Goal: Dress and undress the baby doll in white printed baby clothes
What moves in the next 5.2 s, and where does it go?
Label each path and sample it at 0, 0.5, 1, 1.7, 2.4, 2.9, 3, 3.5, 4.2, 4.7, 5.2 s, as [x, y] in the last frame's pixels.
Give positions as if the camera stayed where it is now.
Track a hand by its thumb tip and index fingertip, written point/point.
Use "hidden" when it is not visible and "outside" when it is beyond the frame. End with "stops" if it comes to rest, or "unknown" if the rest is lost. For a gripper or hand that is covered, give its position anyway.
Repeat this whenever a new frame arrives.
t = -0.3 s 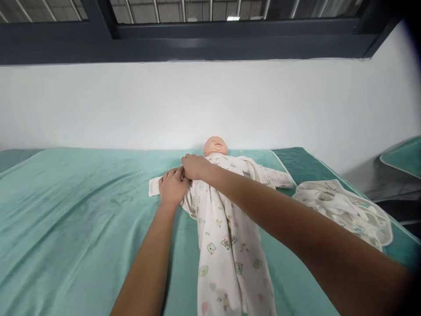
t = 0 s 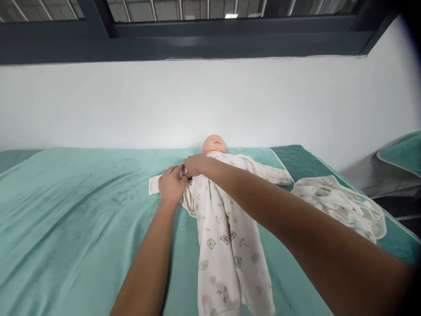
baby doll: [217, 174] [220, 178] [232, 179] [229, 179] [221, 175] [221, 170] [218, 170] [211, 169] [209, 170] [201, 169] [210, 175]
white printed baby shirt: [189, 191] [193, 194] [196, 196] [195, 197] [261, 188] [261, 185] [262, 186] [258, 183] [259, 184] [253, 185] [265, 189]
left hand: [183, 176]/[184, 165] [178, 174]/[179, 166] [172, 182]/[179, 173] [181, 178]/[178, 167] [176, 185]/[175, 171] [248, 165]/[245, 168] [250, 167]/[246, 169] [242, 167]/[247, 163] [243, 171]/[245, 166] [234, 163]/[236, 158] [248, 173]/[248, 167]
right hand: [190, 177]/[189, 173] [195, 172]/[189, 166] [206, 164]/[202, 158] [198, 170]/[195, 165] [249, 167]/[245, 161] [255, 163]/[253, 162] [254, 164]/[252, 163] [260, 163]/[256, 163] [260, 163]/[256, 163] [264, 163]/[264, 161] [274, 160]/[273, 155]

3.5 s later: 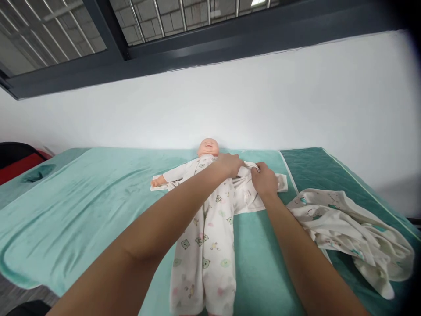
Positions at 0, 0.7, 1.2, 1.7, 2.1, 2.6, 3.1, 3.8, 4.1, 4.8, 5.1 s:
baby doll: [207, 171] [205, 172] [192, 171] [203, 178] [200, 180] stops
white printed baby shirt: [246, 190] [245, 191] [237, 193] [235, 208] stops
white printed baby pants: [206, 234] [206, 234] [206, 234] [206, 234] [206, 234] [187, 232] [188, 236] [189, 250] [191, 252] [192, 237] [193, 235]
left hand: [235, 172]/[242, 168] [237, 176]/[241, 170] [224, 168]/[229, 163] [240, 178]/[243, 172] [182, 173]/[188, 168] [187, 178]/[189, 170] [191, 183]/[187, 183] [179, 190]/[178, 186] [181, 190]/[179, 190] [185, 178]/[185, 177] [184, 183]/[185, 177]
right hand: [257, 169]/[254, 168] [257, 168]/[254, 169] [260, 170]/[262, 167] [266, 168]/[266, 162] [232, 173]/[231, 168] [205, 170]/[211, 166] [200, 177]/[209, 177] [229, 183]/[230, 199] [219, 191]/[231, 204] [212, 201]/[220, 191] [213, 196]/[223, 191]

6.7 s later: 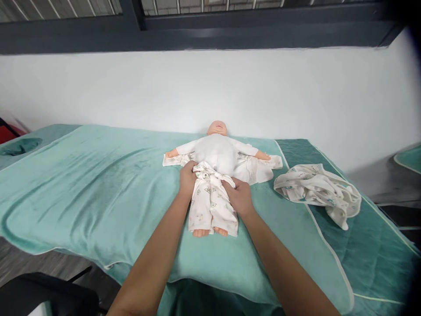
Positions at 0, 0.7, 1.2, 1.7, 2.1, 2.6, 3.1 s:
white printed baby pants: [213, 200] [215, 201] [215, 196] [217, 200] [216, 206] [217, 213] [217, 212]
left hand: [198, 172]/[199, 171] [200, 180]/[199, 185] [202, 174]/[201, 178] [204, 187]/[203, 189] [204, 189]/[202, 187] [201, 197]/[199, 206] [215, 235]/[204, 202]
right hand: [222, 182]/[226, 191] [228, 175]/[230, 184] [227, 170]/[226, 178] [228, 173]/[229, 181] [229, 201]/[234, 207] [219, 232]/[227, 206] [220, 228]/[228, 211]

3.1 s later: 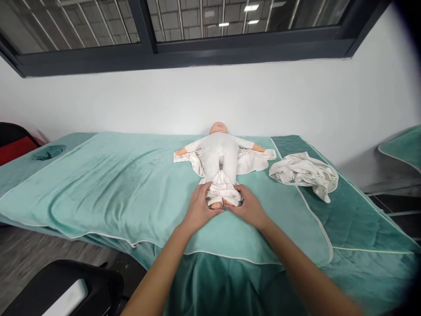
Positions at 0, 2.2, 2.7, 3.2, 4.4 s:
white printed baby pants: [222, 191] [206, 219] [207, 220] [213, 219] [205, 184]
left hand: [221, 210]/[212, 184] [185, 166]/[176, 170] [191, 170]/[184, 175] [216, 162]/[207, 168] unknown

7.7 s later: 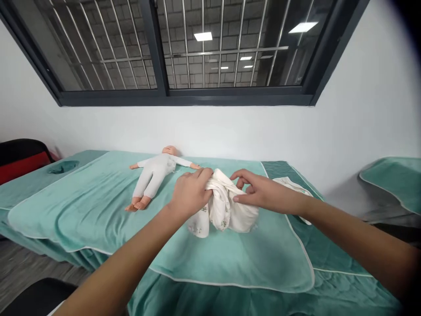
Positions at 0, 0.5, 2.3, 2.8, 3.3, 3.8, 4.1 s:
white printed baby shirt: [238, 211] [214, 208] hidden hidden hidden hidden hidden
white printed baby pants: [212, 204] [205, 217] [107, 268] stops
crumpled white baby garment with teal print: [293, 189] [293, 189] [293, 189] [293, 189] [287, 191] [287, 187] [243, 180]
left hand: [205, 185]/[210, 177] [213, 215]/[205, 187] unknown
right hand: [234, 198]/[229, 184] [210, 198]/[203, 196] [254, 210]/[251, 205] [282, 202]/[281, 193] [275, 201]/[279, 192] [271, 189]/[273, 189] [241, 183]/[243, 187]

